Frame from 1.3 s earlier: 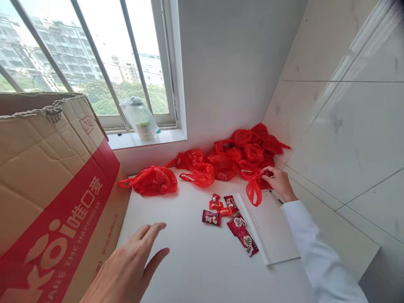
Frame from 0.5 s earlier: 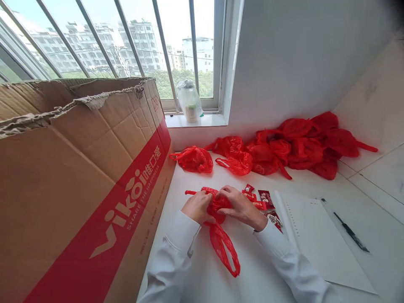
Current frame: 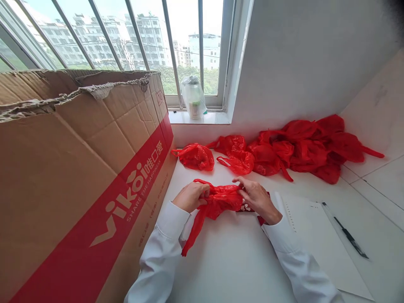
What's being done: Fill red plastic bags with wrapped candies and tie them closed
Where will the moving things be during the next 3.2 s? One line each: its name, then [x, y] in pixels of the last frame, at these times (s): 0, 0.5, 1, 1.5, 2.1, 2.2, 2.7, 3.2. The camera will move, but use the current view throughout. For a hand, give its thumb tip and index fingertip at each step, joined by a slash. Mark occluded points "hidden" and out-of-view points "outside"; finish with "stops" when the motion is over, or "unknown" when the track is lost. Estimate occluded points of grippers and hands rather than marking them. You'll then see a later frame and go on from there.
red plastic bag of wrapped candies: [220, 199] [216, 204] [223, 204] [221, 201] [229, 195] [229, 195] [222, 200] [222, 212]
left hand: [211, 201]/[207, 199] [213, 203]/[208, 202] [217, 217]/[218, 199] [215, 198]/[214, 196] [211, 205]/[206, 212] [209, 203]/[207, 210] [208, 208]/[216, 211] [192, 202]/[194, 202]
right hand: [241, 189]/[233, 181] [229, 197]/[228, 201] [228, 203]/[224, 195] [238, 188]/[228, 184] [263, 170]/[264, 171] [266, 168]/[267, 168] [230, 210]/[219, 217] [232, 230]/[228, 207]

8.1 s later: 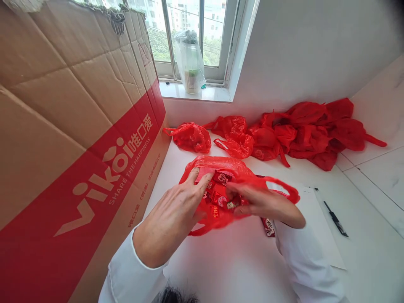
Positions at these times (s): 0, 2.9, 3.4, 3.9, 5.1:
red plastic bag of wrapped candies: [220, 195] [213, 199] [211, 199] [216, 203] [212, 209]
left hand: [198, 208]/[216, 177] [190, 219]/[202, 181] [194, 241]/[210, 194] [189, 236]/[201, 203] [190, 206]/[202, 188]

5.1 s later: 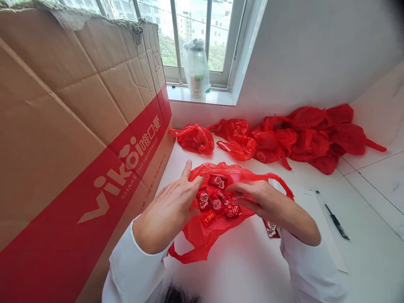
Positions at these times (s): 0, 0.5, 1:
red plastic bag of wrapped candies: [216, 206] [217, 197] [243, 207]
right hand: [236, 199]/[226, 197] [269, 187]/[256, 182] [307, 167]/[301, 145]

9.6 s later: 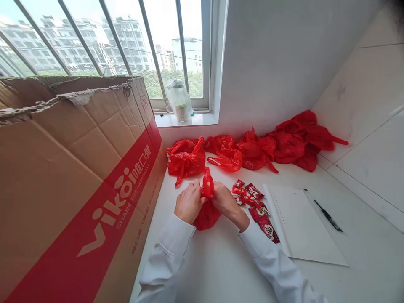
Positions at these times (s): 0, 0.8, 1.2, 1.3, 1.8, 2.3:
left hand: [204, 196]/[203, 192] [182, 206]/[183, 198] [204, 197]/[201, 202] [195, 193]/[192, 197] [196, 201]/[196, 182] [165, 194]/[168, 191]
right hand: [209, 191]/[202, 192] [229, 188]/[224, 185] [211, 194]/[214, 195] [219, 183]/[223, 185] [232, 186]/[226, 181] [238, 206]/[231, 206]

